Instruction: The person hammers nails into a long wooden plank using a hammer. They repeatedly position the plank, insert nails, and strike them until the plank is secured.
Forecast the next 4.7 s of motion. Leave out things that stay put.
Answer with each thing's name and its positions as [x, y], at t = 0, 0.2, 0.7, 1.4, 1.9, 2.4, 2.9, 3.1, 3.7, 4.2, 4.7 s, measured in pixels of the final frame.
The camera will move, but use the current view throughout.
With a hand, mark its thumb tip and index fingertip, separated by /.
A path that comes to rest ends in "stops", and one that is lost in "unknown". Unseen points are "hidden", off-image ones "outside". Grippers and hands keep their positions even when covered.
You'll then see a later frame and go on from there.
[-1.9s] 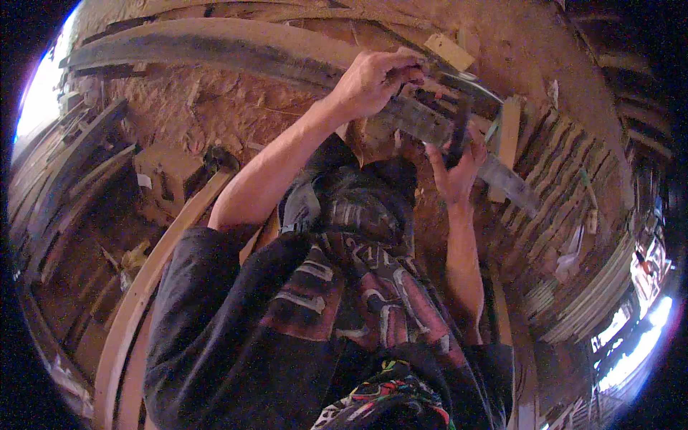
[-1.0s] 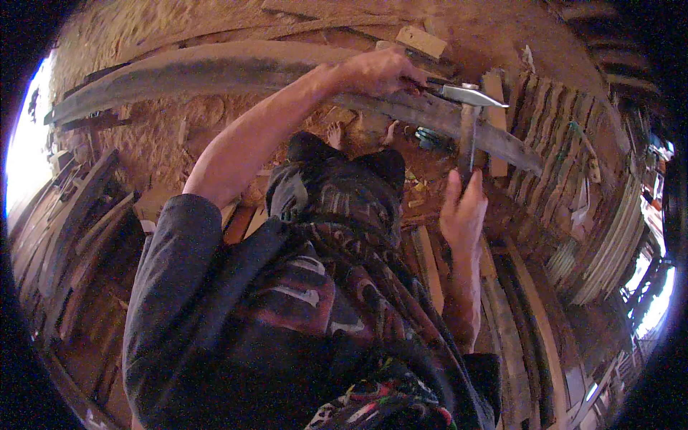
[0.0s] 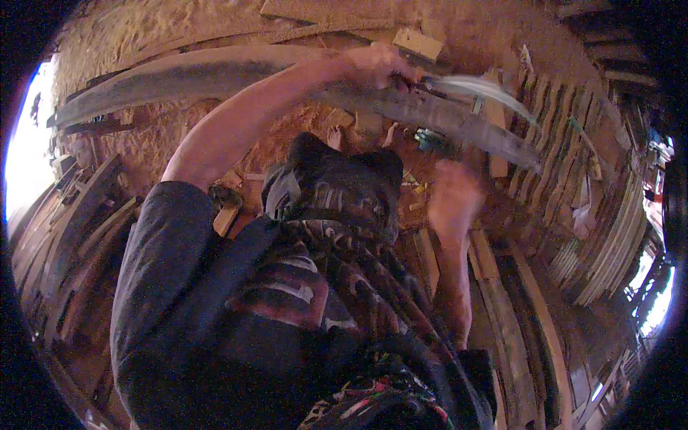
hammer with dark-gripped wooden handle: [473, 134] [561, 202] [510, 130] [500, 119] [504, 118] [503, 117] [505, 120] [506, 119] [278, 89] [180, 93] [198, 88]
pincers with black and orange handles: [430, 86] [424, 86] [432, 67] [432, 67] [432, 67] [432, 67] [432, 67] [432, 67] [422, 64] [465, 79] [466, 133]
left hand: [394, 82]/[414, 83] [388, 88]/[408, 84] [432, 88]/[422, 89] [443, 112]/[427, 113] [354, 98]/[346, 85] [361, 114]/[360, 105] [355, 103]/[357, 90] [320, 69]/[315, 70] [288, 74]/[291, 77] [202, 42]/[195, 40] [220, 43]/[211, 37]
right hand: [479, 181]/[473, 172] [489, 186]/[482, 177] [490, 129]/[499, 127] [485, 119]/[481, 120] [486, 120]/[480, 121] [486, 119]/[483, 118] [487, 121]/[481, 120] [488, 120]/[484, 119] [429, 81]/[431, 69] [486, 89]/[476, 71] [494, 164]/[482, 154]

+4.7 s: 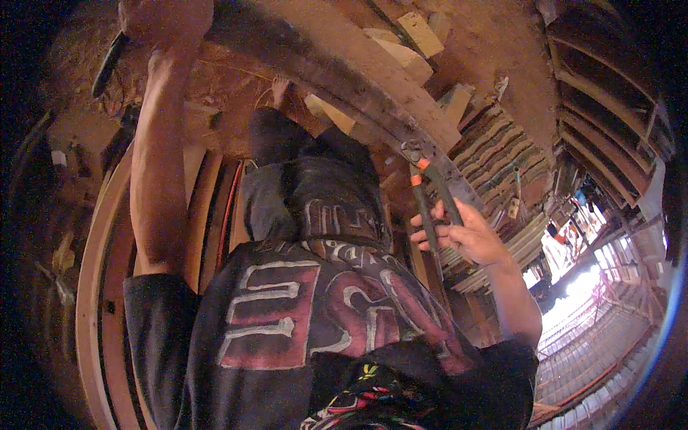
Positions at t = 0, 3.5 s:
pincers with black and orange handles: [432, 193] [459, 208]
right hand: [441, 226]/[434, 210] [459, 194]/[448, 199]

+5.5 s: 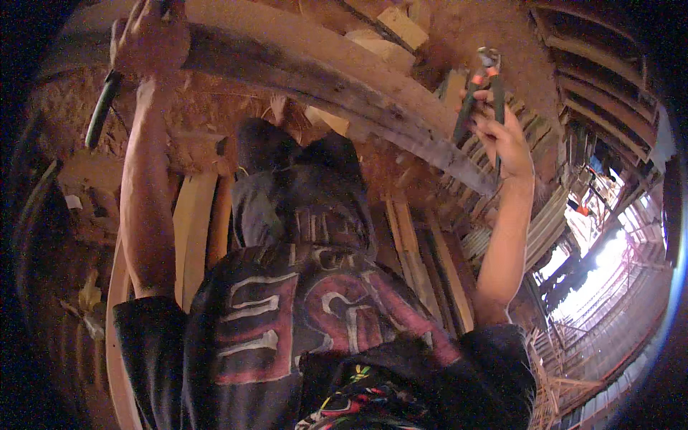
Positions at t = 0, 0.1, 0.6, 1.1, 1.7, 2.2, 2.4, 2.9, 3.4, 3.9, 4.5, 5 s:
hammer with dark-gripped wooden handle: [134, 48] [118, 67] [129, 42] [127, 44] [123, 40] [134, 23] [142, 67] [375, 114] [435, 152] [445, 147] [411, 127] [335, 84]
pincers with black and orange handles: [484, 95] [450, 81] [422, 71] [393, 81] [482, 29] [380, 62] [364, 71] stops
left hand: outside [166, 2]/outside outside outside outside outside [169, 59]/[149, 49] [347, 125]/[337, 102] [352, 158]/[348, 138] [299, 174]/[284, 166] [256, 164]/[251, 160] [260, 198]/[254, 199]
right hand: [473, 114]/[471, 97] [445, 103]/[446, 93] [411, 78]/[418, 68] [380, 102]/[390, 83] [465, 39]/[474, 34] [394, 58]/[395, 48] [361, 103]/[359, 84] [379, 171]/[378, 147] [449, 186]/[444, 168] [459, 176]/[456, 146] [445, 160]/[438, 127] [390, 125]/[374, 88]

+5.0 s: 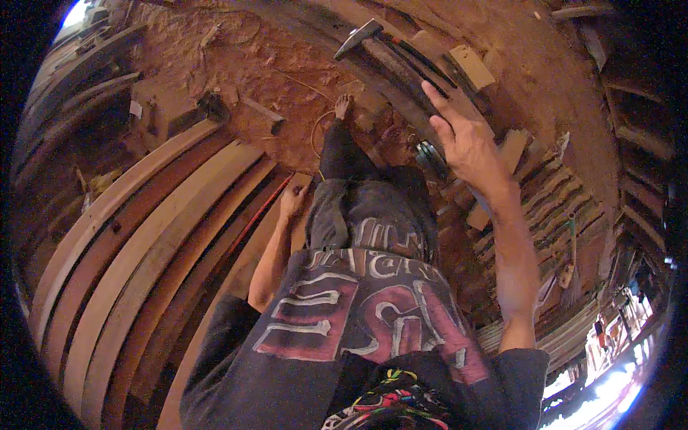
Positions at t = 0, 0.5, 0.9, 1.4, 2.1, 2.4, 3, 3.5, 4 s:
hammer with dark-gripped wooden handle: [406, 77] [453, 93] [480, 121] [398, 27] [362, 7] [491, 135] [401, 6] [456, 73] outside
left hand: [307, 188]/[302, 188] [316, 188]/[312, 188] [307, 177]/[305, 180] [315, 176]/[313, 178] [321, 184]/[318, 185] [309, 176]/[309, 179] [309, 153]/[307, 155] [316, 190]/[316, 193] [302, 165]/[302, 166]
right hand: [442, 126]/[437, 93] [478, 143]/[471, 106] [502, 168]/[498, 134] [441, 61]/[423, 27] [419, 43]/[395, 13] [513, 182]/[510, 146] [452, 52]/[430, 12] [496, 124]/[480, 76] [427, 26]/outside

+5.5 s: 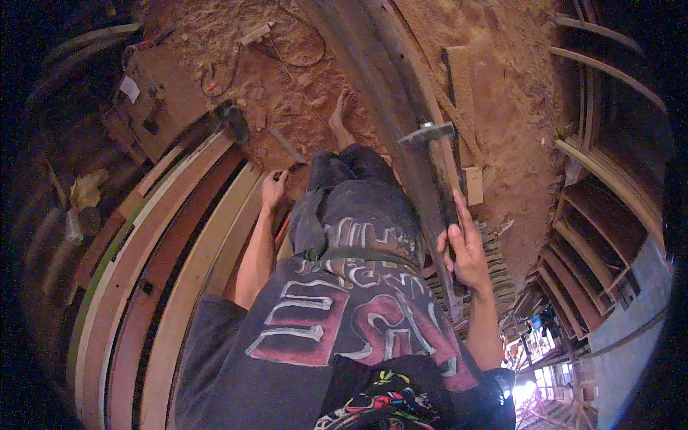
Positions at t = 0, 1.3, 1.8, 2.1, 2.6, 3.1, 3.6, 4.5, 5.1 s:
hammer with dark-gripped wooden handle: [444, 191] [409, 109] [429, 234] [426, 238] [427, 213] [462, 187] [456, 194] [463, 136] [453, 17]
left hand: [286, 171]/[283, 171] [277, 152]/[274, 152] [312, 169]/[284, 154] [308, 178]/[280, 161] [305, 178]/[277, 160] [309, 172]/[281, 155] [312, 167]/[283, 151] [318, 153]/[293, 142] [283, 129]/[271, 124]
right hand: [451, 228]/[454, 194] [416, 153]/[427, 116] [419, 263]/[430, 240] [418, 269]/[435, 243] [421, 255]/[435, 226] [445, 221]/[467, 196] [445, 234]/[465, 206] [468, 179]/[476, 152] [475, 58]/[477, 55]

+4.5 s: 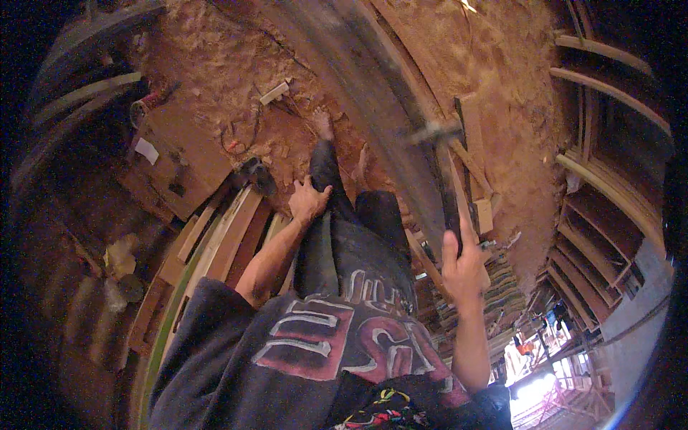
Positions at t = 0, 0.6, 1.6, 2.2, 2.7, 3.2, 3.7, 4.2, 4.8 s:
hammer with dark-gripped wooden handle: [448, 193] [440, 88] [476, 182] [459, 169] [453, 84] [465, 249] [467, 182] [444, 150] [452, 226]
left hand: [329, 186]/[305, 176] [295, 166]/[284, 159] [286, 184]/[275, 179] [282, 174]/[272, 169] [279, 185]/[271, 181] [283, 173]/[275, 167] [276, 169]/[269, 165] [269, 176]/[259, 172] [263, 154]/[254, 148]
right hand: [449, 234]/[460, 205] [456, 141]/[462, 122] [485, 215]/[489, 190] [472, 205]/[477, 172] [471, 130]/[475, 92] [460, 266]/[468, 251] [475, 219]/[484, 194] [454, 193]/[461, 166] [442, 250]/[453, 236]

